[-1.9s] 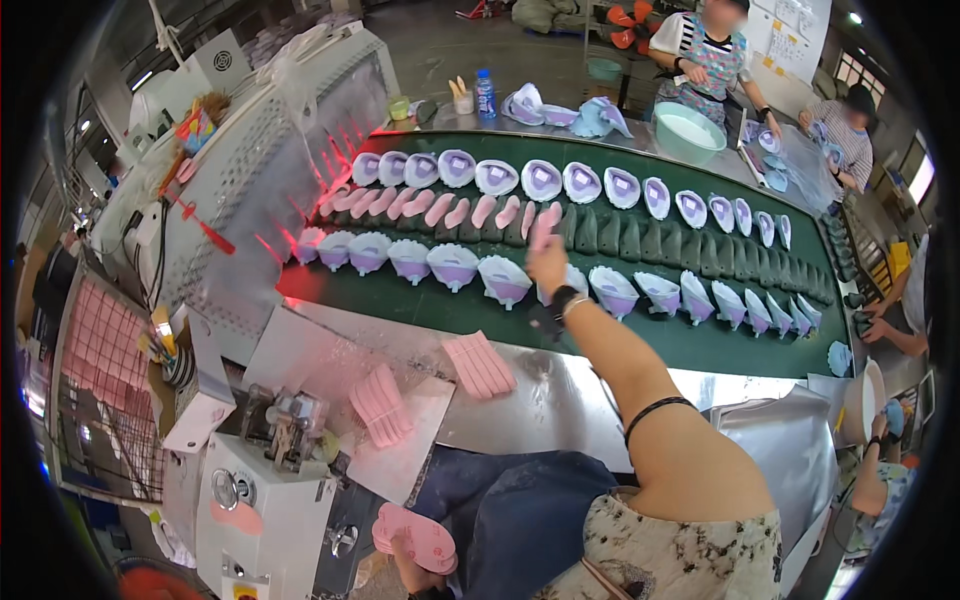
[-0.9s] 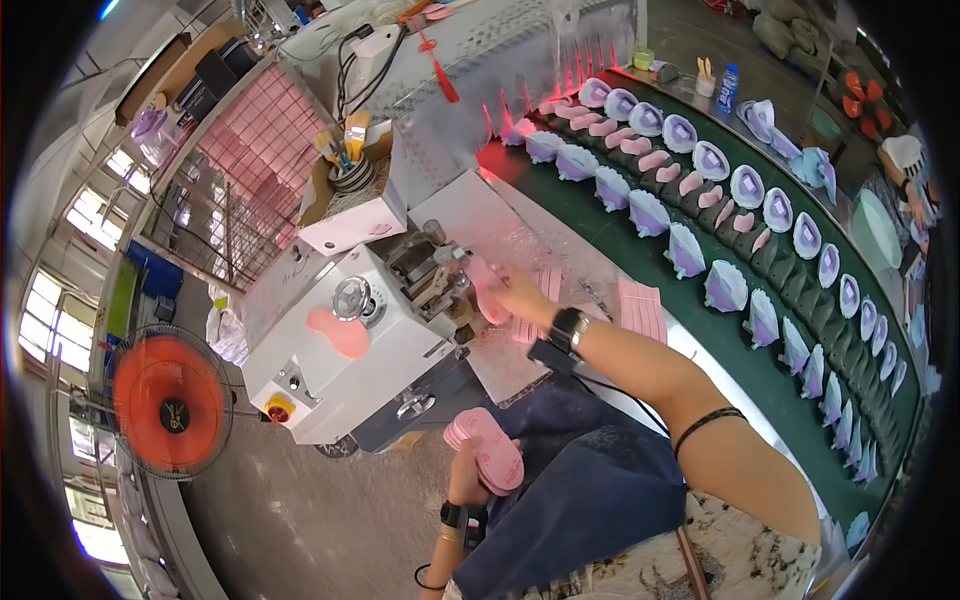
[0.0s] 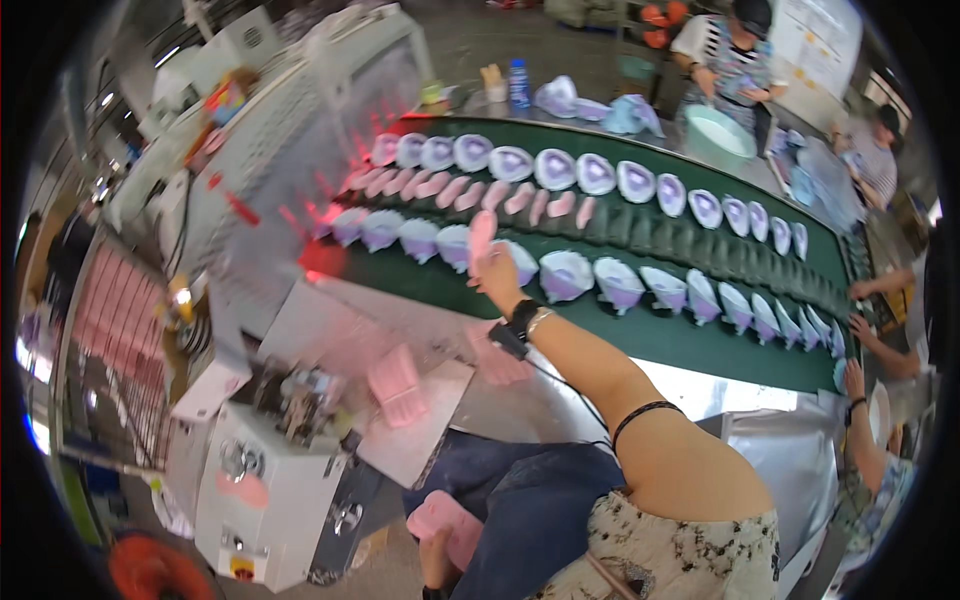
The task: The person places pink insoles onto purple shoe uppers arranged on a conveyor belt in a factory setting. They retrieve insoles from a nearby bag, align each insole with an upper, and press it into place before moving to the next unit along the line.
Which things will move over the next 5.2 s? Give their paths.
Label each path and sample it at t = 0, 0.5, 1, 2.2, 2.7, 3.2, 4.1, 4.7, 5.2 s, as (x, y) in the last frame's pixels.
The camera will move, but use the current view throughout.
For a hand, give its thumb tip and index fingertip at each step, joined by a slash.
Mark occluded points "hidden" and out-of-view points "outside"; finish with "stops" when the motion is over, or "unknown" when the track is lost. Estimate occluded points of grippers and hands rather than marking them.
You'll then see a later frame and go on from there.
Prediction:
stack of pink insoles: (447, 526) (437, 506) (415, 513) (440, 522) (445, 504) (452, 536) (459, 535) (459, 520) (443, 538)
pink insole: (482, 240) (607, 213) stops
pink insole: hidden hidden (385, 428) (633, 227) stops
pink insole: hidden hidden hidden hidden hidden (359, 392) (575, 228) (646, 225) (646, 225)
left hand: (444, 529)/(450, 527) (426, 496)/(444, 498) (393, 502)/(408, 487) (423, 520)/(443, 511) (437, 506)/(444, 501) (433, 529)/(447, 516) (438, 540)/(457, 524) (448, 513)/(455, 502) (417, 530)/(439, 514)
right hand: (480, 257)/(483, 255) (535, 248)/(535, 239) (398, 417)/(396, 404) (611, 242)/(617, 237) (457, 392)/(468, 390) (358, 378)/(366, 363) (540, 259)/(544, 251) (535, 288)/(535, 290) (409, 422)/(409, 413)

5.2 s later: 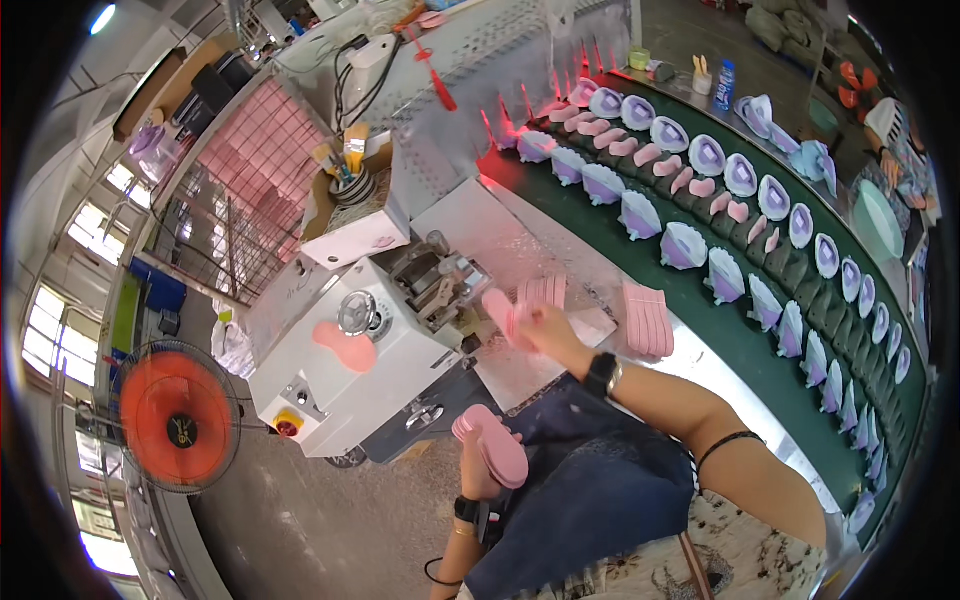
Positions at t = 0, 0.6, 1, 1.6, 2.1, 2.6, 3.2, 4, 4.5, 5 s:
stack of pink insoles: (492, 444) (492, 460) (498, 455) (521, 446) (498, 468) (496, 475) (507, 465) (511, 446) (509, 474) (515, 476)
pink insole: (507, 318) (475, 255) (704, 211) (783, 251) stops
pink insole: hidden hidden hidden hidden (512, 321) (486, 285) (779, 249) (794, 264) stops
pink insole: hidden hidden hidden hidden hidden hidden hidden (533, 390) (510, 283) (545, 218)
left hand: (475, 425)/(499, 421) (472, 446)/(498, 441) (489, 443)/(493, 435) (520, 434)/(530, 430) (480, 447)/(504, 443) (479, 458)/(502, 453) (499, 447)/(515, 444) (500, 425)/(519, 423) (494, 452)/(522, 447) (505, 459)/(525, 458)
right hand: (515, 324)/(516, 317) (481, 259)/(492, 261) (686, 230)/(692, 227) (679, 265)/(677, 263) (509, 313)/(515, 309) (496, 273)/(503, 259) (766, 268)/(773, 267) (539, 394)/(539, 387) (519, 287)/(522, 267) (551, 239)/(551, 241)

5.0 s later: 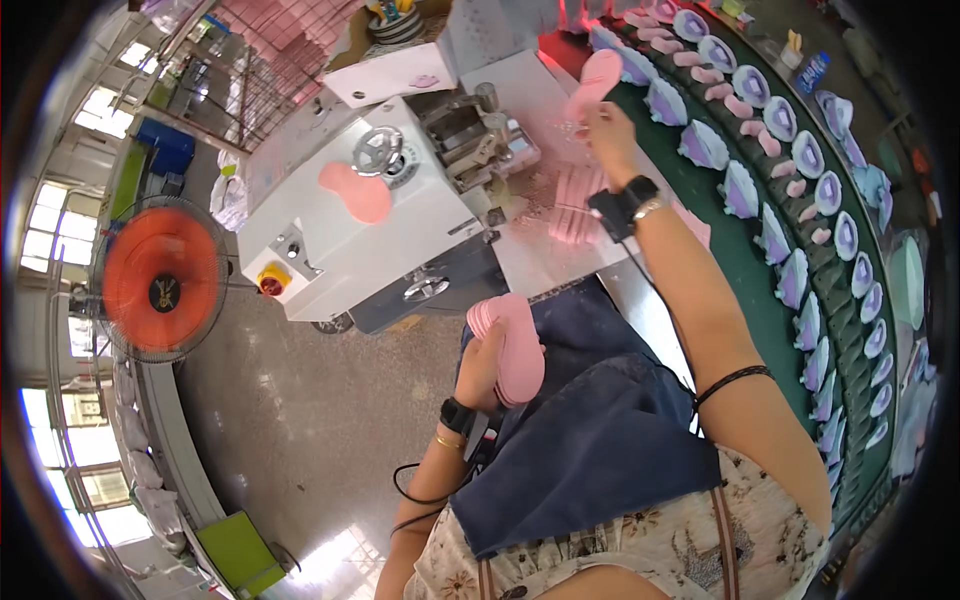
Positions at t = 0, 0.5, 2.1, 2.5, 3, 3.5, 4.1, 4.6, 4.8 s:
stack of pink insoles: (509, 346) (509, 319) (490, 344) (490, 342) (511, 332) (516, 325) (491, 351) (485, 355) (474, 358)
pink insole: (594, 84) (829, 264) (810, 215) stops
pink insole: hidden hidden (497, 146) (631, 105) (815, 250) (820, 232) stops
pink insole: hidden hidden hidden hidden hidden (518, 298) (515, 150) (548, 96) (659, 112)
left hand: (502, 325)/(523, 329) (503, 303)/(513, 301) (478, 324)/(499, 321) (477, 320)/(499, 322) (506, 312)/(519, 312) (513, 298)/(518, 295) (472, 322)/(504, 326) (476, 348)/(479, 340) (483, 355)/(484, 343)
right hand: (592, 110)/(591, 114) (810, 264)/(811, 269) (520, 138)/(530, 127) (624, 122)/(625, 125) (808, 258)/(811, 262) (542, 297)/(550, 296) (524, 162)/(527, 152) (523, 120)/(529, 123) (648, 137)/(646, 137)

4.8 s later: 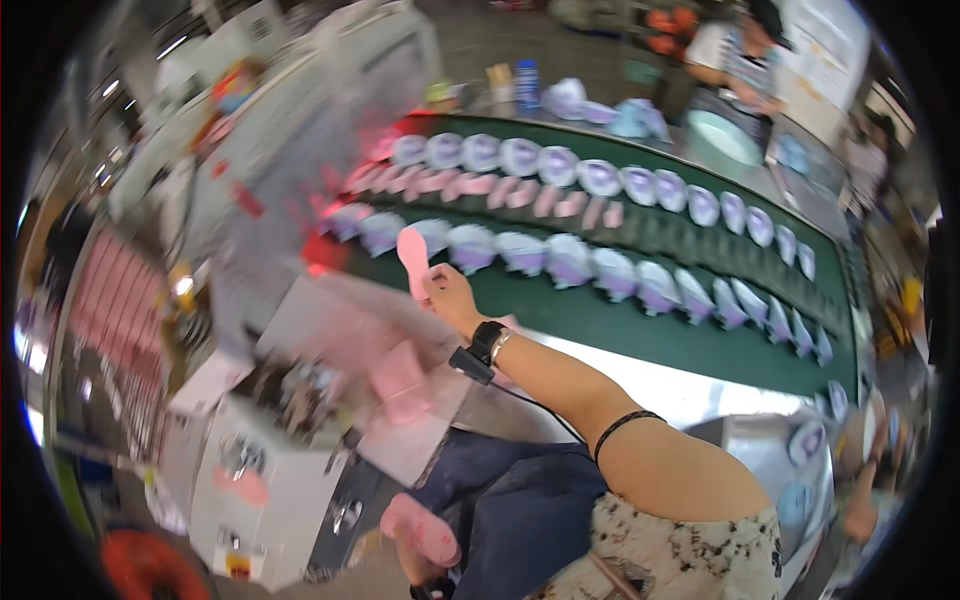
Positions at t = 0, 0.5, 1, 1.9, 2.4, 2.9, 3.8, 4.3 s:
stack of pink insoles: (422, 529) (437, 497) (445, 500) (424, 537) (439, 515) (448, 511) (427, 521) (440, 538)
pink insole: (414, 262) (651, 231) (648, 232) (648, 232) (648, 232) (645, 223) (636, 227) (636, 227)
pink insole: hidden hidden (414, 484) (342, 328) (666, 229) (657, 223) stops
pink insole: hidden hidden hidden hidden hidden hidden (404, 459) (340, 379)
left hand: (426, 523)/(422, 514) (428, 490)/(438, 485) (436, 491)/(436, 484) (410, 527)/(420, 522) (424, 506)/(427, 511) (441, 504)/(446, 500) (393, 511)/(422, 495) (412, 527)/(433, 512)
right hand: (432, 277)/(433, 276) (639, 249)/(646, 243) (445, 478)/(446, 468) (336, 352)/(336, 352) (652, 249)/(660, 241) (625, 247)/(627, 240) (421, 444)/(415, 428) (370, 354)/(371, 335)

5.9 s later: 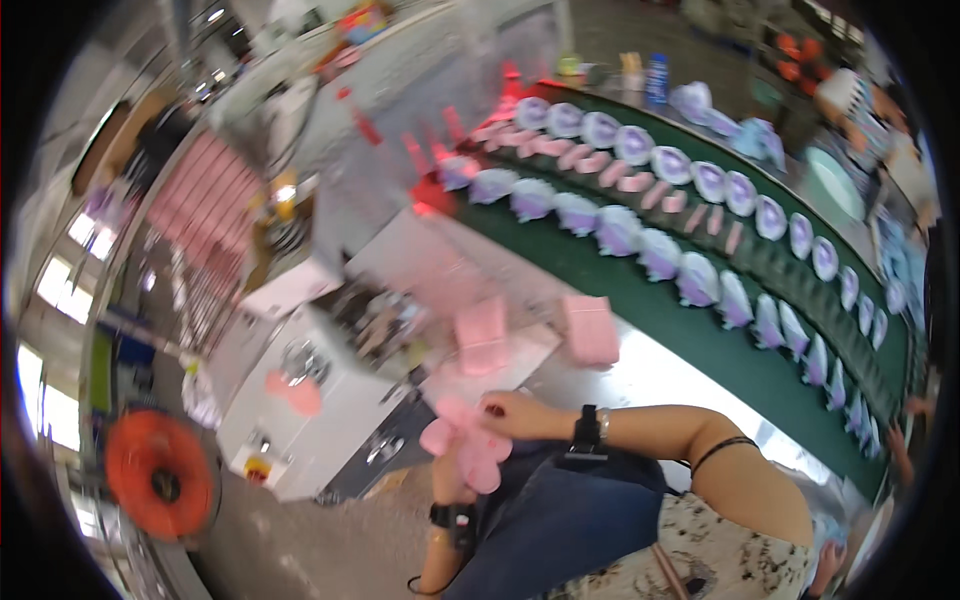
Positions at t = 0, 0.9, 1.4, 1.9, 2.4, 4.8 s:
stack of pink insoles: (473, 451) (444, 485) (473, 473) (480, 459) (458, 487) (471, 518)
pink insole: (453, 427) (433, 260) (745, 243) (744, 233) stops
pink insole: hidden hidden hidden hidden (442, 340) (760, 250)
left hand: (462, 444)/(467, 436) (427, 461)/(437, 464) (460, 463)/(475, 449) (470, 448)/(477, 443) (425, 469)/(459, 455) (445, 500)/(475, 490)
right hand: (482, 418)/(487, 410) (426, 278)/(434, 274) (731, 256)/(736, 252) (528, 351)/(533, 348) (450, 338)/(450, 322) (457, 322)/(457, 306)

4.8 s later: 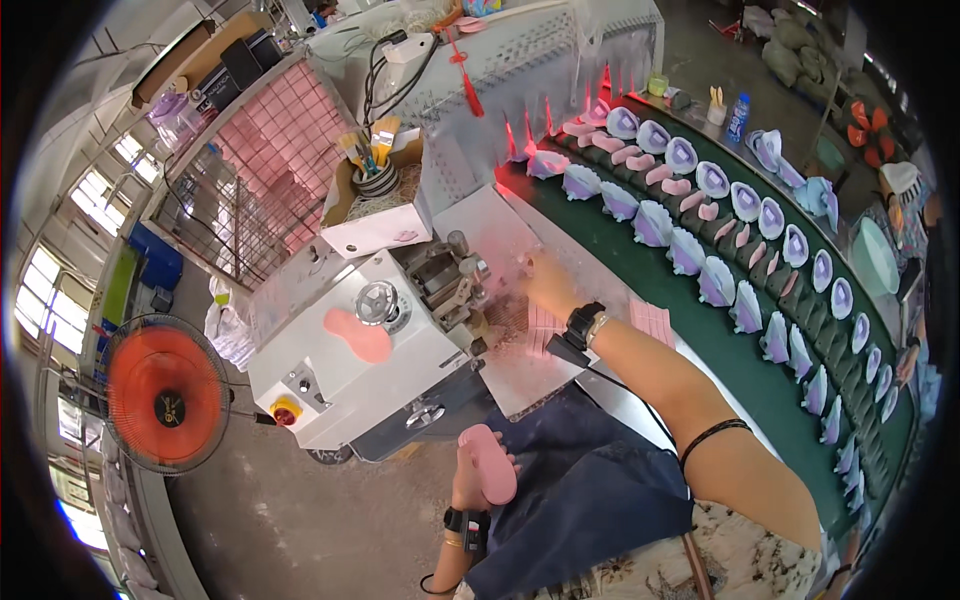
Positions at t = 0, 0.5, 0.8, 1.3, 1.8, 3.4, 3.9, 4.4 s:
stack of pink insoles: (487, 463) (475, 454) (483, 447) (495, 449) (518, 435) (493, 463) (510, 453) (528, 446)
pink insole: (507, 271) (576, 219) (773, 273) (803, 286) stops
pink insole: hidden hidden hidden hidden hidden (666, 227) (824, 307) (827, 299)
left hand: (468, 440)/(498, 437) (474, 432)/(477, 422) (496, 438)/(493, 423) (502, 439)/(506, 436) (510, 418)/(522, 418) (491, 455)/(491, 451) (500, 430)/(500, 435) (524, 437)/(523, 432)
right hand: (517, 277)/(519, 263) (574, 234)/(579, 232) (760, 282)/(762, 281) (767, 288)/(770, 284) (599, 343)/(594, 344) (605, 249)/(605, 249) (799, 321)/(804, 315) (556, 426)/(567, 418)

